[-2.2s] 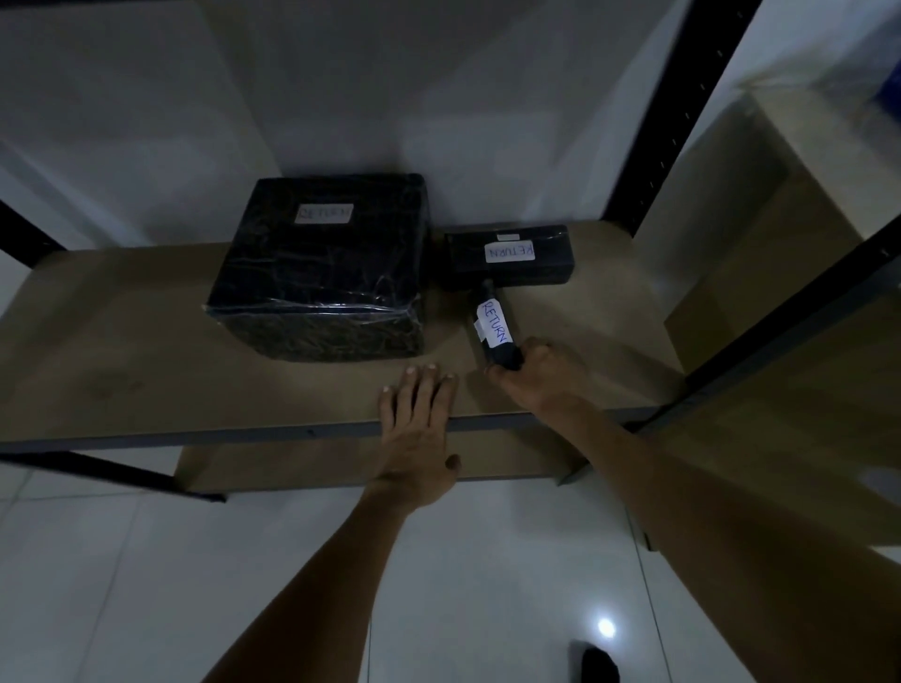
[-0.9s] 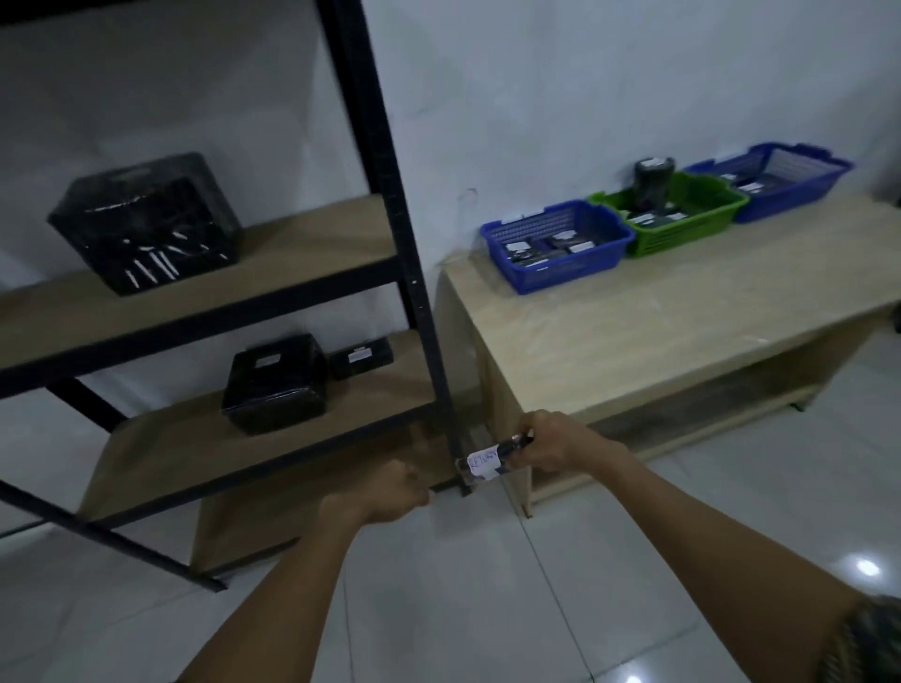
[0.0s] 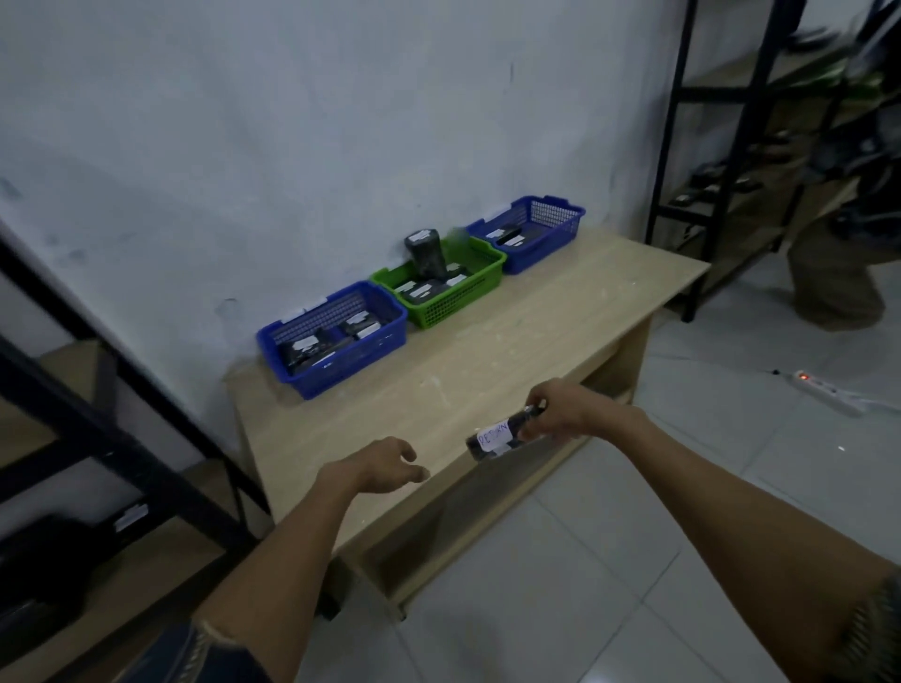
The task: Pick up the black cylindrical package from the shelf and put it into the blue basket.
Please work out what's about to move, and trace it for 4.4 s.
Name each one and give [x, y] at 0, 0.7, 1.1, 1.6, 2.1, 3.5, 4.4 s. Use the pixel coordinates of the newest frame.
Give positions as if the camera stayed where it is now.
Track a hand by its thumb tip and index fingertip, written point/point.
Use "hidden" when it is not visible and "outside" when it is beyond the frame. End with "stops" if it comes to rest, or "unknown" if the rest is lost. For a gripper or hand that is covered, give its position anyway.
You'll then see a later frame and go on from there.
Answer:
small black cylindrical package: [504, 432] [558, 281] [566, 240] [563, 201] [549, 192] [537, 220] [531, 223]
left hand: [428, 471]/[412, 457] [505, 307]/[489, 309] [519, 268]/[503, 274] [550, 239]/[539, 245] [523, 228]/[509, 224] [509, 249]/[485, 237] [509, 246]/[485, 236]
right hand: [520, 437]/[527, 419] [569, 276]/[572, 272] [575, 235]/[576, 234] [570, 196]/[571, 196] [556, 190]/[560, 192] [544, 223]/[545, 225] [537, 228]/[539, 229]

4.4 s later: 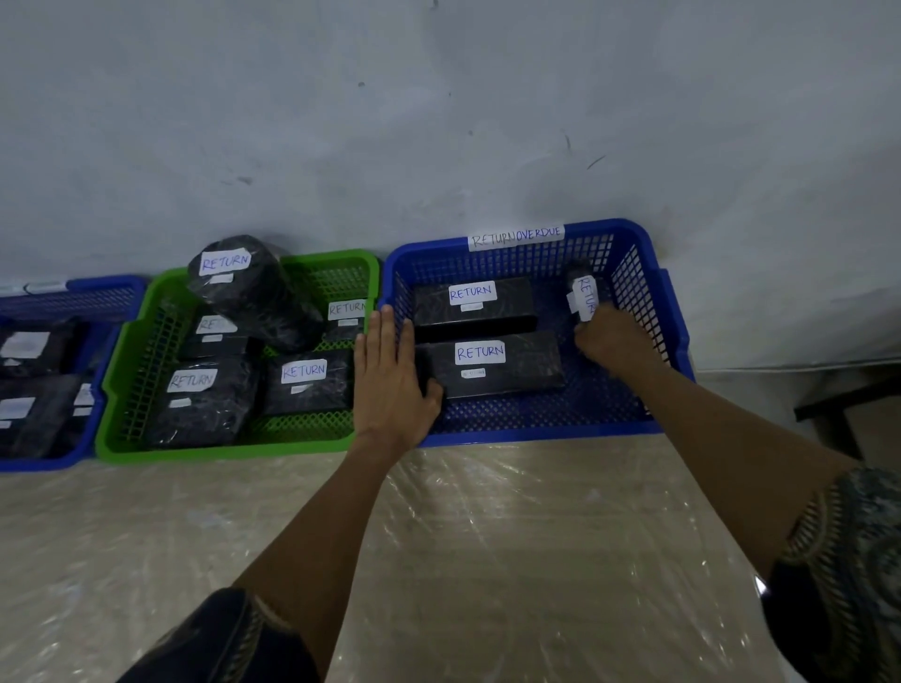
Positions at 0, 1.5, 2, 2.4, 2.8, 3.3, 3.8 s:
small black cylindrical package: [584, 299] [568, 280] [568, 280] [568, 281] [569, 275] [576, 278] [582, 293]
left hand: [435, 375]/[403, 315] [434, 375]/[404, 315] [438, 380]/[406, 316] [452, 385]/[411, 315] stops
right hand: [579, 328]/[597, 321] [589, 286]/[601, 259] [596, 278]/[595, 262] [601, 277]/[595, 271] [607, 282]/[597, 254] [605, 291]/[609, 263] [584, 295]/[611, 291]

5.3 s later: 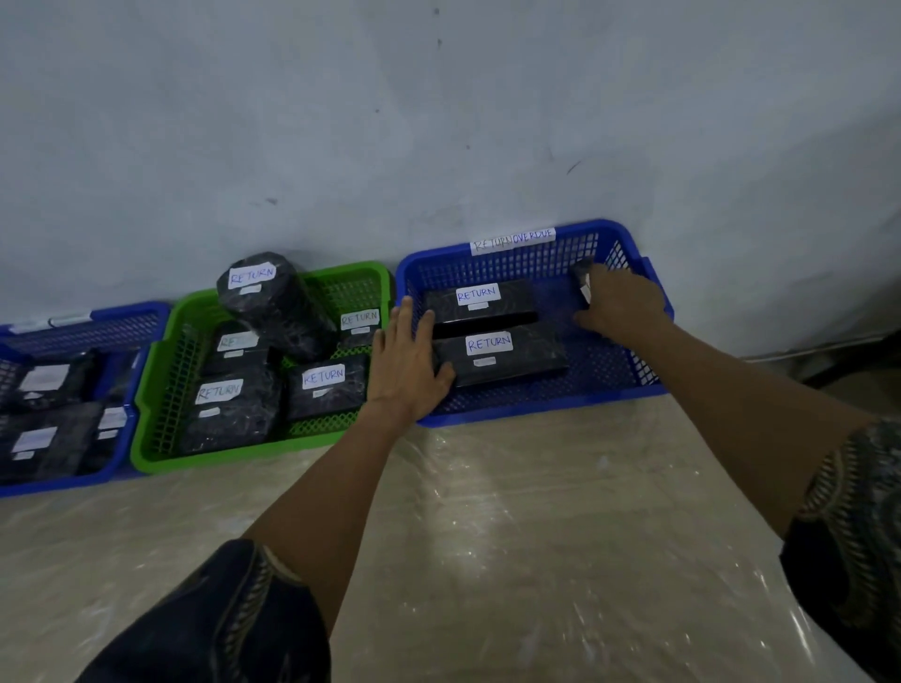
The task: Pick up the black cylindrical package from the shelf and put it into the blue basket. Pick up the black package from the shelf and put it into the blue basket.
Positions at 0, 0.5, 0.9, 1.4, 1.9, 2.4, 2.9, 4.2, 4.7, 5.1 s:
left hand: [451, 360]/[426, 307] [372, 499]/[355, 468] outside outside outside outside outside outside outside outside
right hand: [581, 310]/[599, 274] [540, 445]/[556, 402] outside outside outside outside outside outside outside outside

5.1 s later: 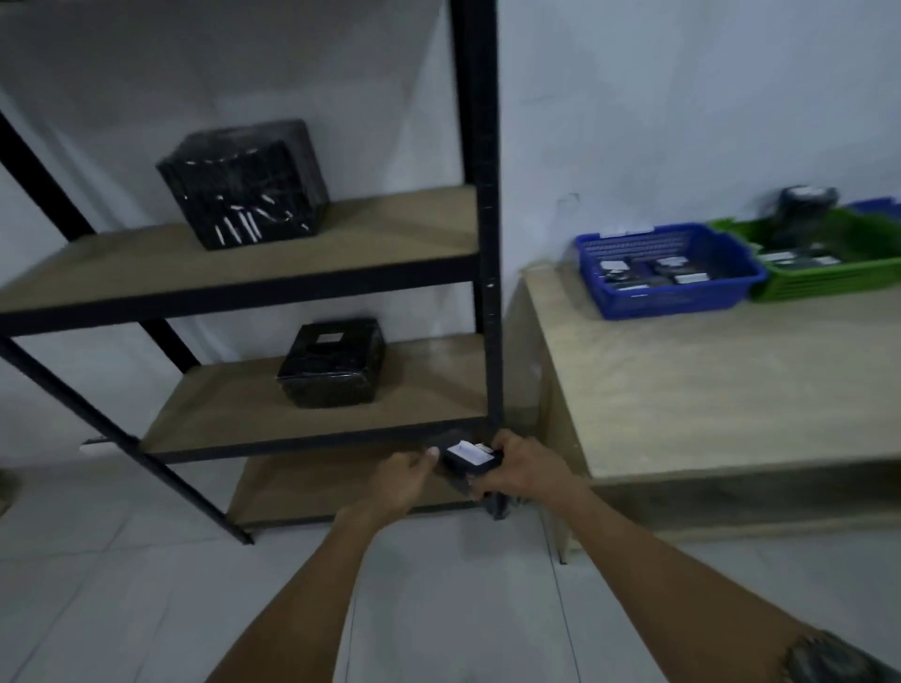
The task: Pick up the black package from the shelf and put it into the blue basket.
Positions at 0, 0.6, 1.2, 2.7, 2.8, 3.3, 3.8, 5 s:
black rectangular package with RETURN label: [470, 459] [674, 486] outside outside outside outside outside outside
left hand: [438, 449]/[442, 477] [607, 515]/[592, 523] [878, 467]/[840, 458] outside outside outside outside outside
right hand: [469, 490]/[489, 454] [691, 538]/[725, 480] outside outside outside outside outside outside

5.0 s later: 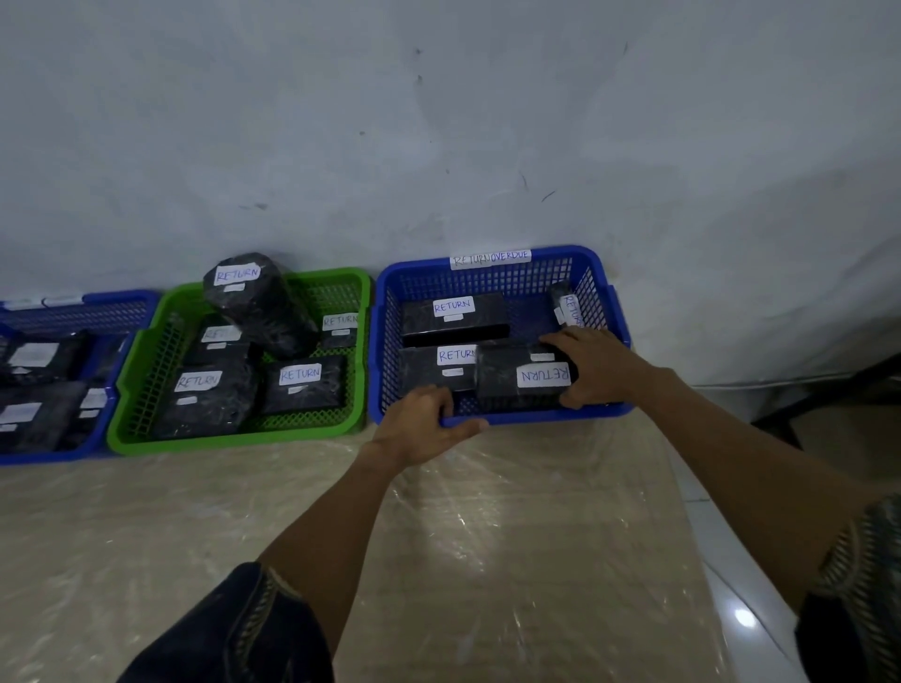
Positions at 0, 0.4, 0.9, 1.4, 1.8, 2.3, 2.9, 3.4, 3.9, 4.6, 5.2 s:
small black cylindrical package: [567, 308] [567, 308] [567, 308] [567, 308] [567, 308] [565, 301] [564, 305] [568, 306] [568, 299] [571, 258] [570, 352]
black rectangular package with RETURN label: [532, 373] [556, 332] stops
left hand: [484, 422]/[443, 420] [490, 421]/[454, 416] [502, 423]/[463, 420] stops
right hand: [559, 404]/[544, 336] [532, 367]/[579, 323] [526, 371]/[579, 319] [520, 381]/[579, 319] [525, 341]/[577, 317] [575, 291]/[579, 288] [570, 300]/[559, 288] [575, 307]/[539, 285] [569, 307]/[548, 280] [543, 251]/[561, 225] [543, 337]/[559, 328]

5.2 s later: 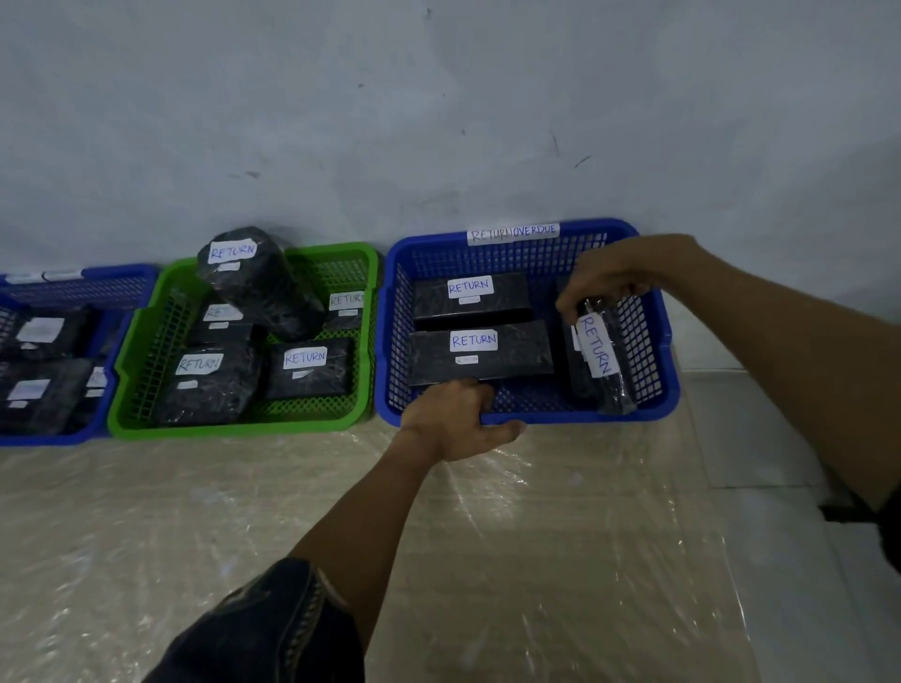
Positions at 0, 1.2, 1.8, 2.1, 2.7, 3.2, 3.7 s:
small black cylindrical package: [600, 348] [519, 372] [467, 395] [470, 399] [480, 400] stops
black rectangular package with RETURN label: [577, 352] [577, 352] [577, 352] [577, 352] [575, 325] [568, 320] [559, 328]
left hand: [522, 422]/[477, 419] [471, 416]/[425, 332] [472, 415]/[423, 332] [472, 414]/[423, 333] [472, 414]/[425, 334] [470, 414]/[426, 336] [462, 409]/[436, 344]
right hand: [568, 329]/[588, 320] [527, 344]/[528, 338] [468, 395]/[444, 368] [492, 389]/[482, 384] [575, 330]/[582, 311] [559, 337]/[573, 296] [544, 357]/[559, 328]

